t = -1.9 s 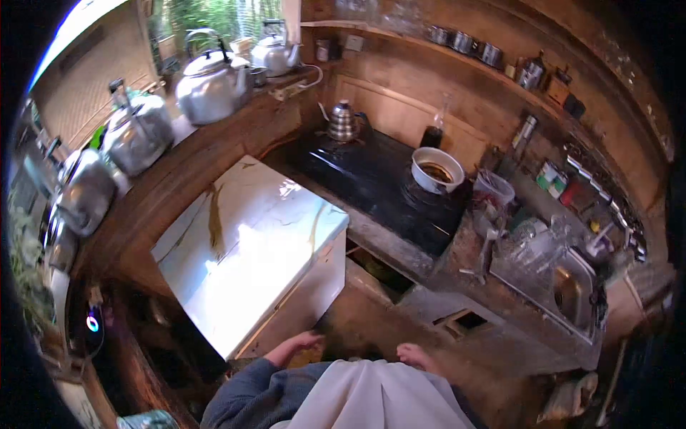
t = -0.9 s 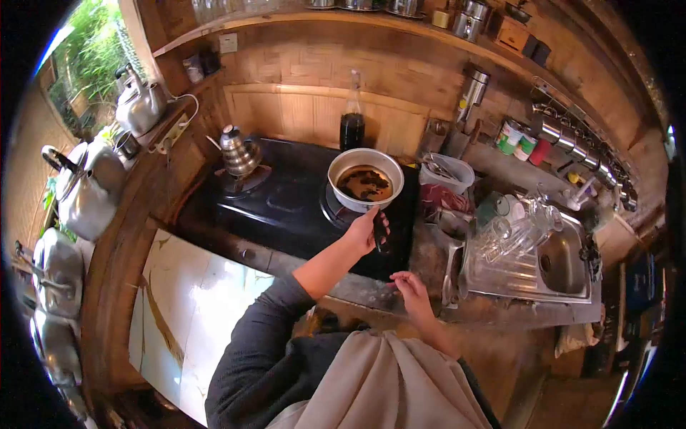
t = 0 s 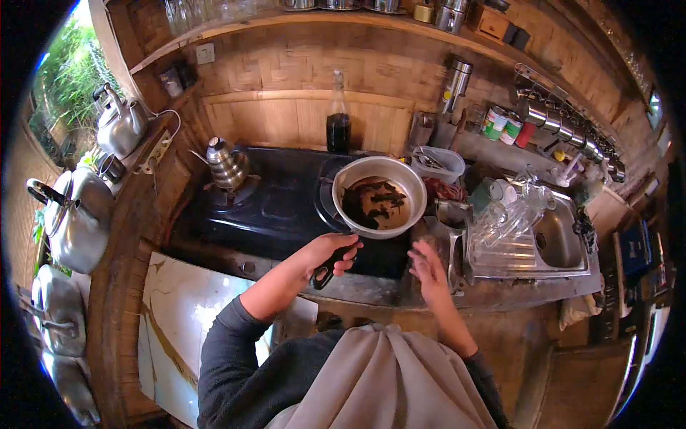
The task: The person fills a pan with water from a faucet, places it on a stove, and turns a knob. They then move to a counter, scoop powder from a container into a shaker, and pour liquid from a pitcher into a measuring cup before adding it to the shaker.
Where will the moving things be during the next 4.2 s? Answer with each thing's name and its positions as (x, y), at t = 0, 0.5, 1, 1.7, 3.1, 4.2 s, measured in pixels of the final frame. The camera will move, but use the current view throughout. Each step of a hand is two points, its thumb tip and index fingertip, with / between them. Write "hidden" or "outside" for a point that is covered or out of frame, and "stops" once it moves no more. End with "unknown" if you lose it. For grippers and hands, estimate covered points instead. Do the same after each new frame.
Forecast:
steel saucepan with black handle: (378, 197) (430, 237) (511, 300) (577, 352) (584, 238) (563, 218)
left hand: (354, 232)/(359, 243) (369, 265)/(372, 281) (464, 309)/(461, 322) (562, 341)/(558, 356) (589, 251)/(584, 246) (572, 226)/(563, 220)
right hand: (417, 259)/(421, 241) (493, 250)/(483, 236) (542, 332)/(543, 313) (591, 373)/(593, 364) (610, 243)/(606, 233) (578, 182)/(577, 172)

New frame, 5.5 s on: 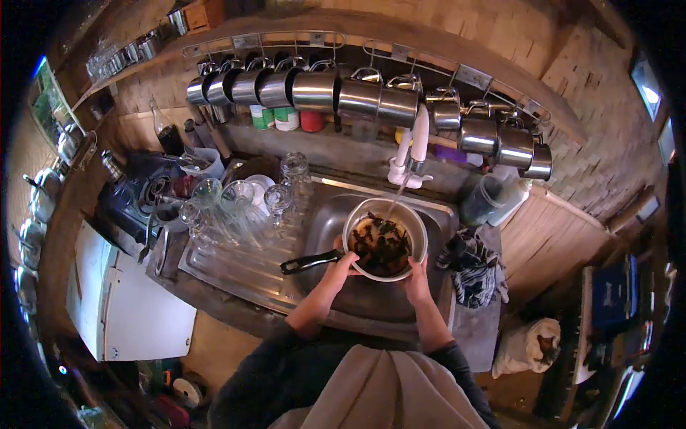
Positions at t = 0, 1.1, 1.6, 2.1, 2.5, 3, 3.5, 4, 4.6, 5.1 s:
steel saucepan with black handle: (384, 240) (382, 242) (381, 248) (385, 258) stops
left hand: (354, 253)/(350, 237) (351, 250)/(343, 233) (349, 255)/(341, 235) (353, 260)/(355, 259) (352, 262)/(349, 245) (351, 263)/(348, 246) stops
right hand: (409, 257)/(416, 244) (401, 262)/(414, 245) (404, 266)/(415, 250) (409, 276)/(418, 261) (405, 274)/(414, 259) stops

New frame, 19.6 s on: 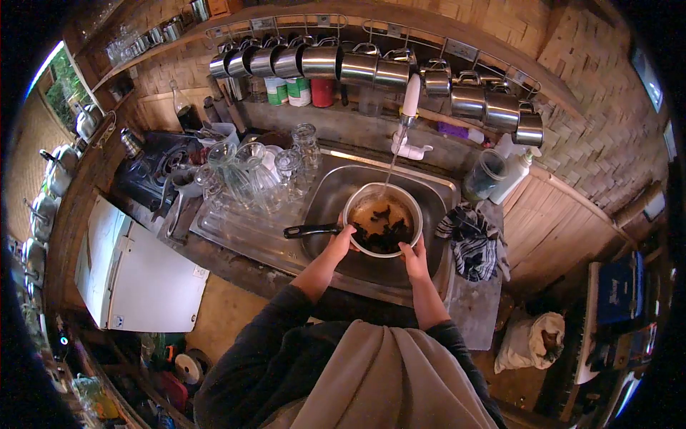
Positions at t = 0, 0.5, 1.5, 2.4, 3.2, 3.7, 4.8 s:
right hand: (401, 242)/(413, 224) (401, 242)/(413, 224) (401, 243)/(414, 224) (403, 241)/(413, 224) (408, 230)/(420, 214) (430, 162)/(422, 152) (429, 158)/(432, 139)

